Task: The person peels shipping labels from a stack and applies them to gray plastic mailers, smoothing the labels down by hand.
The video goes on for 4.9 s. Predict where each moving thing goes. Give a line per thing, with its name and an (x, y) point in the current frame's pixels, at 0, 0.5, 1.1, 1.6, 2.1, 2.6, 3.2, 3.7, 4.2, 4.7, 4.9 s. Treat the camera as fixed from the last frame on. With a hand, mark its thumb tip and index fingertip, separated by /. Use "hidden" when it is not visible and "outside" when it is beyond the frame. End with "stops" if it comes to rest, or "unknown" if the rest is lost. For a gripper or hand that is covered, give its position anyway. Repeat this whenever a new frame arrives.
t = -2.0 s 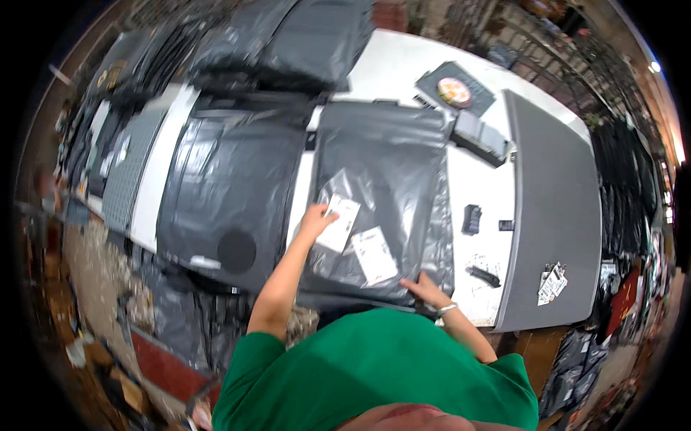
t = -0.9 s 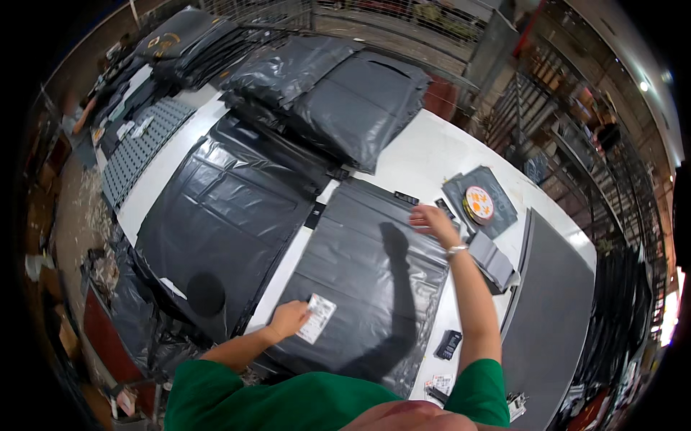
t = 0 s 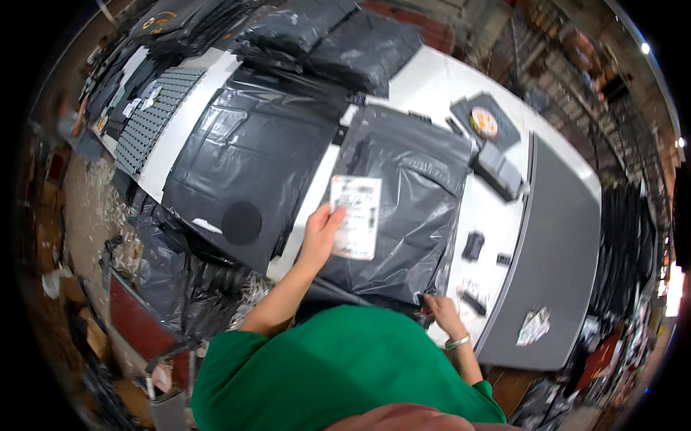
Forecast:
gray plastic mailer: (394, 215) (393, 226) (393, 226) (393, 226) (393, 226) (393, 226) (469, 173) hidden hidden hidden hidden
white shipping label: (354, 218) (437, 257) (382, 246) (341, 223) (421, 182) (417, 192) (529, 196) hidden hidden hidden hidden
black utility knife: (472, 303) (472, 303) (472, 303) (472, 303) (472, 303) (472, 303) (472, 303) (472, 303) (472, 303) (468, 299) (486, 300)
left hand: (343, 211)/(350, 209) (397, 279)/(400, 278) (392, 275)/(391, 278) (351, 248)/(352, 251) (221, 290)/(226, 293) (322, 232)/(317, 218) (482, 180)/(480, 132) (466, 262)/(483, 259) (395, 292)/(400, 285) (414, 302)/(418, 296) (425, 303)/(429, 297)
right hand: (430, 294)/(427, 307) (438, 293)/(421, 285) (407, 281)/(411, 267) (382, 241)/(379, 235) (424, 203)/(427, 198) (406, 225)/(421, 205) (445, 240)/(461, 239) (565, 171)/(562, 161) (488, 337)/(484, 334) (465, 307)/(473, 298) (477, 308)/(484, 306)

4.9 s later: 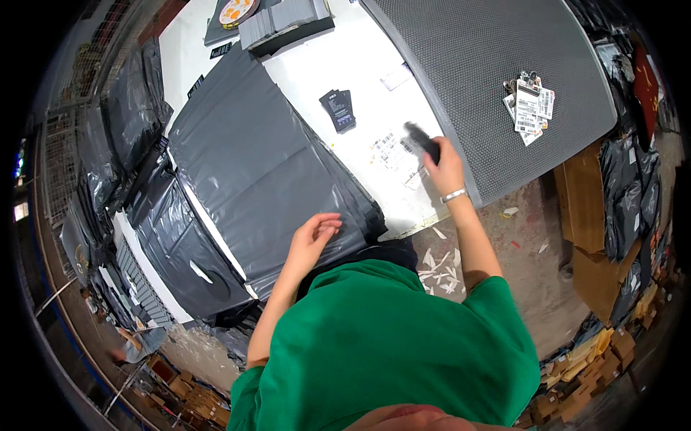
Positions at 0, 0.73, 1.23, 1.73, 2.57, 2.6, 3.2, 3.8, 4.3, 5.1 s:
black utility knife: (423, 141) (412, 156) (405, 158) stops
stack of shipping labels: (397, 156) (394, 159) (335, 193) (314, 214) (304, 268) (308, 272) (409, 349) (468, 358) (468, 357) (478, 320)
white shipping label: hidden hidden hidden hidden (380, 279) (383, 286) (454, 363) (497, 361) (492, 353) hidden
left hand: (334, 229)/(338, 215) (382, 198)/(389, 172) (344, 212)/(350, 205) (329, 235)/(328, 220) (317, 292)/(318, 273) (320, 295)/(321, 277) (395, 358)/(401, 343) (458, 363)/(462, 352) (458, 359)/(460, 351) (458, 318)/(455, 318)
right hand: (427, 154)/(435, 143) (415, 173)/(418, 166) (415, 176)/(417, 157) (350, 215)/(359, 213) (388, 299)/(385, 293) (389, 307)/(387, 301) (449, 375)/(446, 371) (492, 370)/(489, 367) (489, 362)/(488, 358) (475, 316)/(473, 311)

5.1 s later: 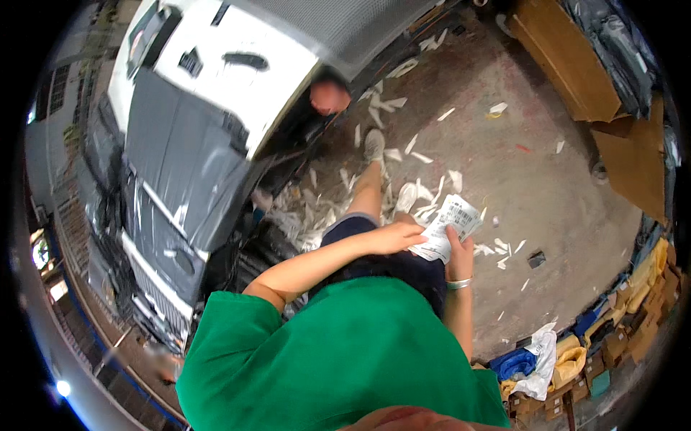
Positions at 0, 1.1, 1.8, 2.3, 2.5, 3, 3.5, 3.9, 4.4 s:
stack of shipping labels: (447, 227) hidden (482, 139) (541, 182) (575, 202) (652, 245) (177, 40) (518, 167) (500, 233)
gray plastic mailer: hidden hidden (411, 121) (446, 112) (471, 125) (522, 142) (120, 148) (138, 176) (138, 176)
gray plastic mailer: hidden hidden (452, 159) (496, 167) (530, 172) (600, 199) (188, 129) (192, 165) (192, 165)
left hand: (424, 233)/(426, 237) (339, 95)/(331, 97) (390, 137)/(382, 153) (462, 138)/(451, 154) (493, 153)/(485, 176) (499, 241)/(491, 200) (155, 286)/(162, 277) (400, 165)/(410, 165) (403, 164)/(411, 172)
right hand: (451, 226)/(447, 221) (398, 46)/(400, 46) (485, 126)/(492, 134) (545, 177)/(544, 188) (577, 190)/(576, 201) (646, 187)/(644, 166) (189, 22)/(175, 19) (510, 151)/(507, 152) (503, 224)/(494, 224)

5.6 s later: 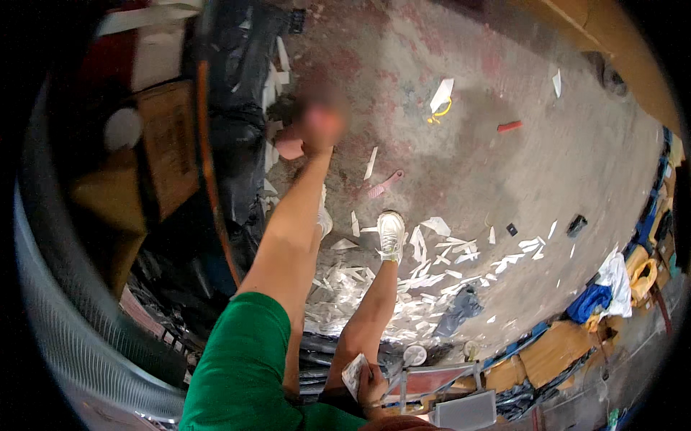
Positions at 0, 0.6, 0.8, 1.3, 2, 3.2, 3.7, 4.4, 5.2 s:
stack of shipping labels: (355, 375) (408, 364) (418, 366) (379, 361) (382, 351) (361, 331) (355, 327) (351, 342) (400, 428)
gray plastic mailer: hidden hidden hidden hidden hidden hidden (259, 271) (250, 249) outside
pink water bottle: (302, 135) (226, 298) (182, 276) (170, 253) stops
left hand: (326, 118)/(320, 114) (218, 312)/(213, 298) (178, 309)/(171, 288) (235, 307)/(234, 299) (354, 277)/(340, 270) (376, 338)/(378, 330) (359, 335)/(360, 329) (351, 349)/(360, 344) outside/(405, 424)
right hand: (366, 367)/(367, 367) (415, 356)/(420, 351) (421, 357)/(425, 353) (384, 351)/(387, 347) (380, 342)/(378, 343) (355, 334)/(357, 329) (279, 294)/(286, 287) (273, 270)/(275, 264) outside

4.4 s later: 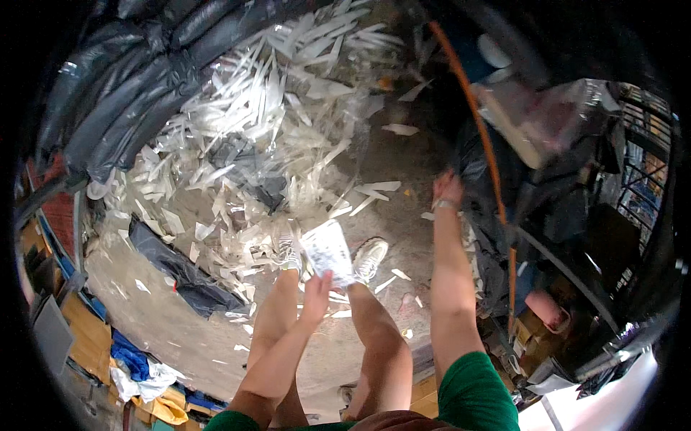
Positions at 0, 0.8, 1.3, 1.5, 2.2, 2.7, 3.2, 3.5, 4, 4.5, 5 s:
stack of shipping labels: (328, 253) outside hidden hidden hidden hidden hidden hidden hidden hidden hidden
left hand: (338, 276)/(332, 286) outside unknown

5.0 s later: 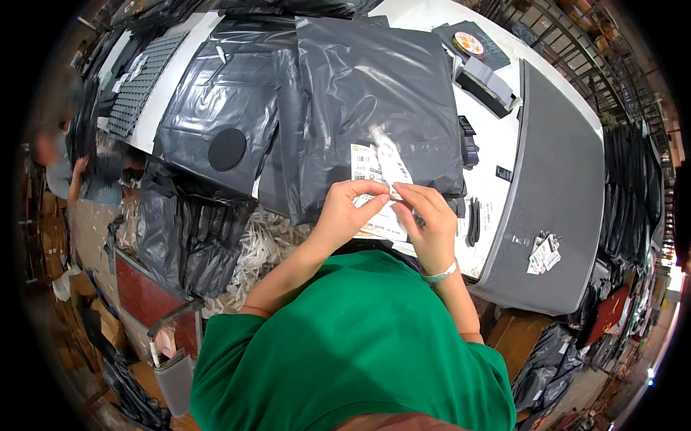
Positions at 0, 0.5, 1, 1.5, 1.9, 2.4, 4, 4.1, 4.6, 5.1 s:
stack of shipping labels: (373, 189) (352, 183) (350, 170) (350, 177) (348, 174) (356, 154) (267, 167) (208, 211) (209, 181) (346, 112)
white shipping label: (391, 163) (363, 157) (358, 142) (358, 158) (360, 150) (396, 142) (440, 171) (514, 115) (404, 129) (400, 132)
left hand: (385, 198)/(388, 194) (372, 196)/(372, 193) (372, 196)/(367, 195) (365, 187)/(362, 186) (370, 188)/(366, 183) (376, 190)/(375, 179) (255, 198)/(251, 185) (202, 219)/(208, 216) (205, 190)/(178, 180) (346, 112)/(345, 107)
right hand: (402, 205)/(406, 187) (387, 198)/(384, 183) (382, 192)/(381, 185) (386, 180)/(380, 178) (400, 179)/(398, 184) (395, 181)/(393, 178) (484, 169)/(479, 170) (511, 142)/(511, 137) (364, 142)/(373, 106) (453, 177)/(449, 179)

